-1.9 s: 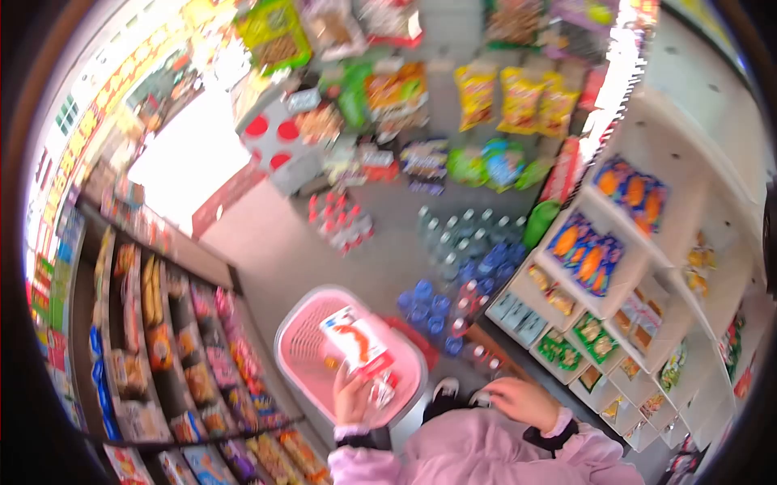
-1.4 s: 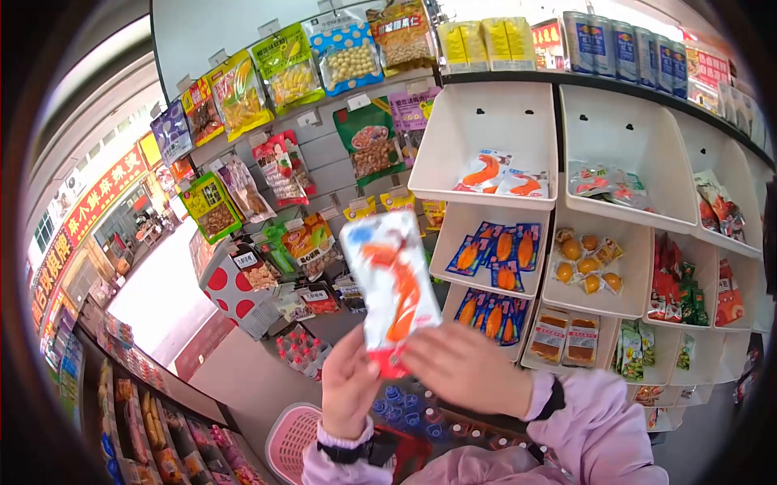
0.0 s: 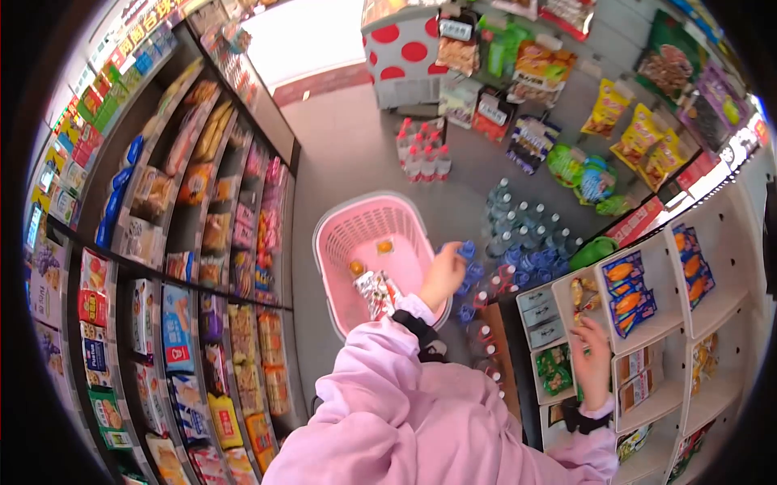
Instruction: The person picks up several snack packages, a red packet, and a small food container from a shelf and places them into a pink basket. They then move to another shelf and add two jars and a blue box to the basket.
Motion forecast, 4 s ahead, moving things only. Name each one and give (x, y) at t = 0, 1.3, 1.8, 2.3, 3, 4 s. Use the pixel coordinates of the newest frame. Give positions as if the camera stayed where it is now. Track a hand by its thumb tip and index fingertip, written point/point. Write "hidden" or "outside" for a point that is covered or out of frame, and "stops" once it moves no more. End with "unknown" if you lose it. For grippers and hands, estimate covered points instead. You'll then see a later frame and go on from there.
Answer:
silver snack pouch with red meat picture: (378, 292) (386, 283) (427, 246) (696, 308) hidden hidden
left hand: (457, 262)/(460, 245) (387, 296)/(386, 299) (409, 270)/(405, 272) (611, 312)/(609, 308) unknown
right hand: (578, 342)/(577, 332) (483, 347)/(480, 343) (479, 331)/(478, 320) (594, 386)/(604, 361) unknown

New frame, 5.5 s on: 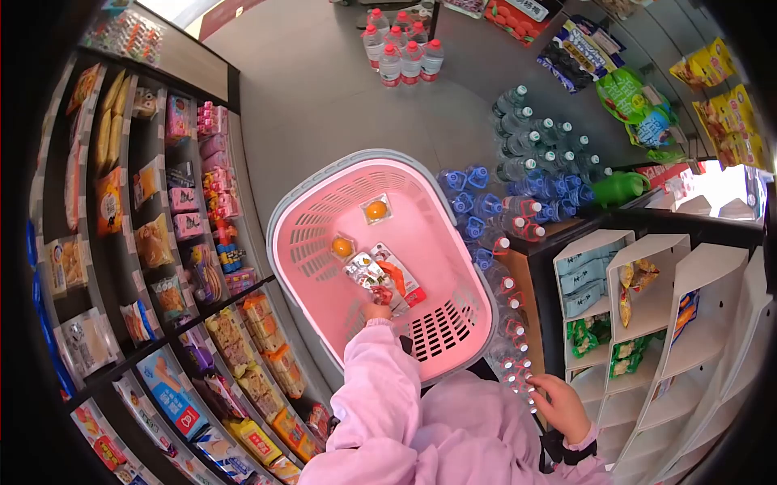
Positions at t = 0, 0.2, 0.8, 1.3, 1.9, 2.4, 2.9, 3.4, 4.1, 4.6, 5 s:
silver snack pouch with red meat picture: (368, 275) (372, 276) (377, 276) (451, 352) hidden hidden hidden hidden hidden hidden hidden
left hand: (388, 301)/(380, 305) (387, 303)/(379, 305) (386, 294)/(384, 296) (443, 390)/(441, 386) unknown
right hand: (535, 396)/(532, 381) (537, 400)/(534, 387) (543, 425)/(542, 414) (569, 461)/(567, 453) unknown

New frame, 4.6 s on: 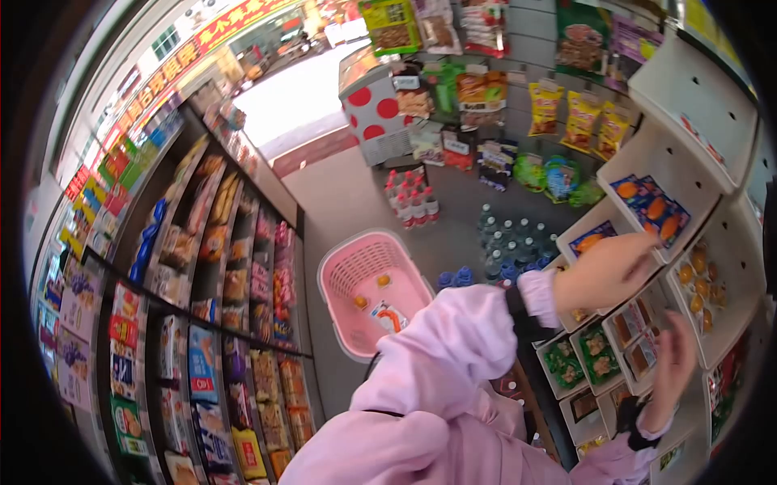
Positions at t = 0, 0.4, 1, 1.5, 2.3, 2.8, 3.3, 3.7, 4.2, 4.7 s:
white and red chicken snack packet: (388, 318) (388, 318) (388, 318) (393, 326) (404, 256) (578, 229) (698, 97) (689, 119) (683, 122) hidden
left hand: (643, 266)/(655, 247) (403, 300)/(407, 298) (379, 315)/(382, 318) (388, 332)/(388, 332) (394, 257)/(397, 250) (554, 220)/(553, 219) (701, 67)/(697, 67) (691, 108)/(693, 102) (656, 100)/(661, 79) (427, 253)/(430, 243)
right hand: (667, 335)/(671, 316) (519, 343)/(516, 331) (462, 329)/(462, 323) (462, 336)/(463, 333) (468, 312)/(466, 299) (601, 309)/(605, 284) (727, 196)/(729, 174) (713, 139)/(713, 140) (689, 129)/(688, 112) (504, 293)/(501, 283)

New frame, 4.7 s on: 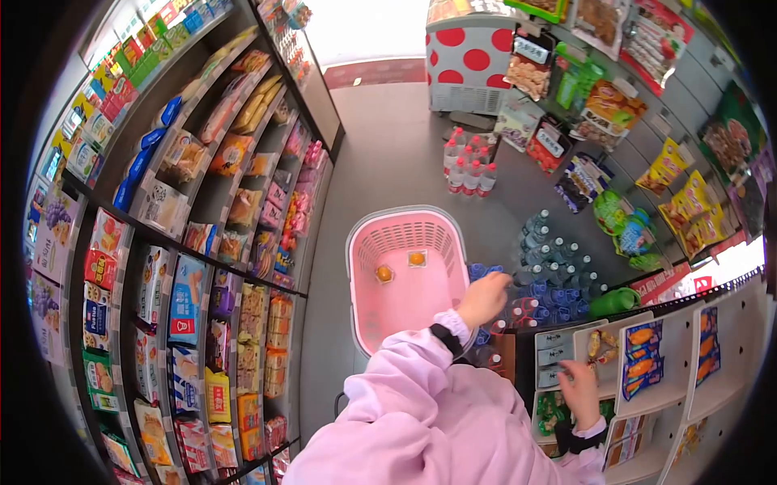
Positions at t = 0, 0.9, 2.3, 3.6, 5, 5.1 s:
orange egg in clear wrapper: (416, 258) (416, 258) (576, 402) (685, 456) hidden hidden
left hand: (502, 290)/(509, 279) (401, 272)/(398, 272) (601, 437)/(600, 437) (673, 452)/(676, 443) (388, 274)/(383, 269) (388, 274)/(383, 263)
right hand: (562, 377)/(564, 364) (494, 365)/(492, 360) (584, 470)/(600, 448) (681, 471)/(689, 455) (496, 365)/(493, 362) (498, 364)/(494, 361)

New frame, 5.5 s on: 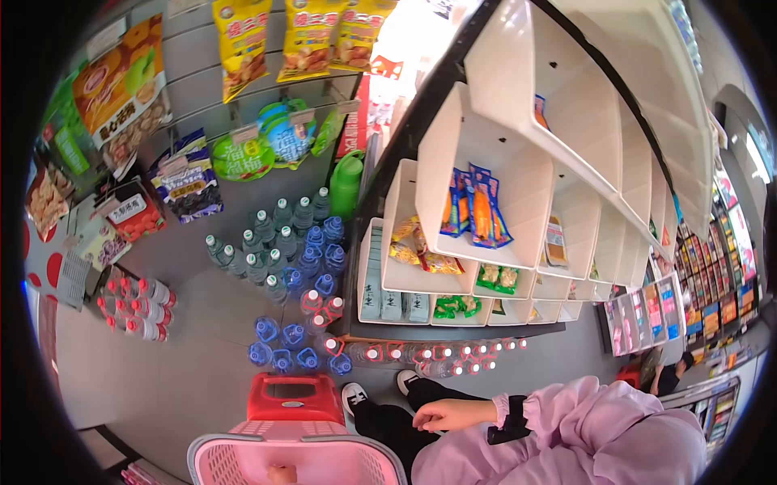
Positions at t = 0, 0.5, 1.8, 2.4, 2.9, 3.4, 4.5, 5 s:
left hand: (282, 455)/(268, 454) (299, 468)/(295, 464) (654, 220)/(658, 198) (655, 248)/(659, 233) (519, 439)/(505, 434) outside outside outside
right hand: (427, 428)/(416, 426) (447, 427)/(435, 426) (656, 240)/(656, 215) (629, 290)/(624, 281) (563, 375)/(556, 377) (514, 482)/outside (392, 477)/(385, 471) (349, 440)/(350, 444)

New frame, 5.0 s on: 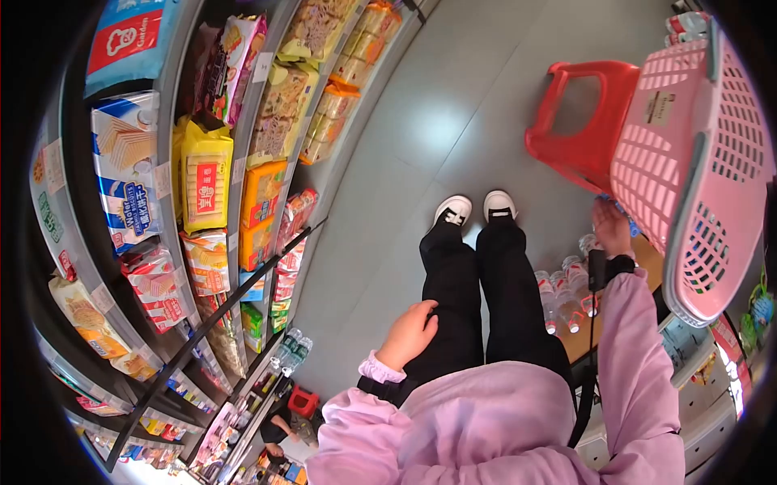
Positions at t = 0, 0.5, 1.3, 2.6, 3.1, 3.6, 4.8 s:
pink plastic basket: (690, 170) (674, 181) (595, 224) (406, 323) (368, 332) (340, 332) outside
red plastic stool: (583, 124) (588, 127) (530, 137) (400, 196) (379, 210) hidden (320, 356)
left hand: (435, 318)/(434, 303) (400, 320)/(400, 311) (324, 321)/(327, 315) (299, 409)/(301, 404) (282, 402)/(284, 398) (286, 402)/(289, 398) (278, 430)/(274, 419)
right hand: (615, 204)/(608, 199) (627, 195)/(618, 187) (530, 211)/(528, 200) (390, 288)/(390, 279) (370, 303)/(368, 294) (339, 323)/(338, 317) outside/(284, 477)

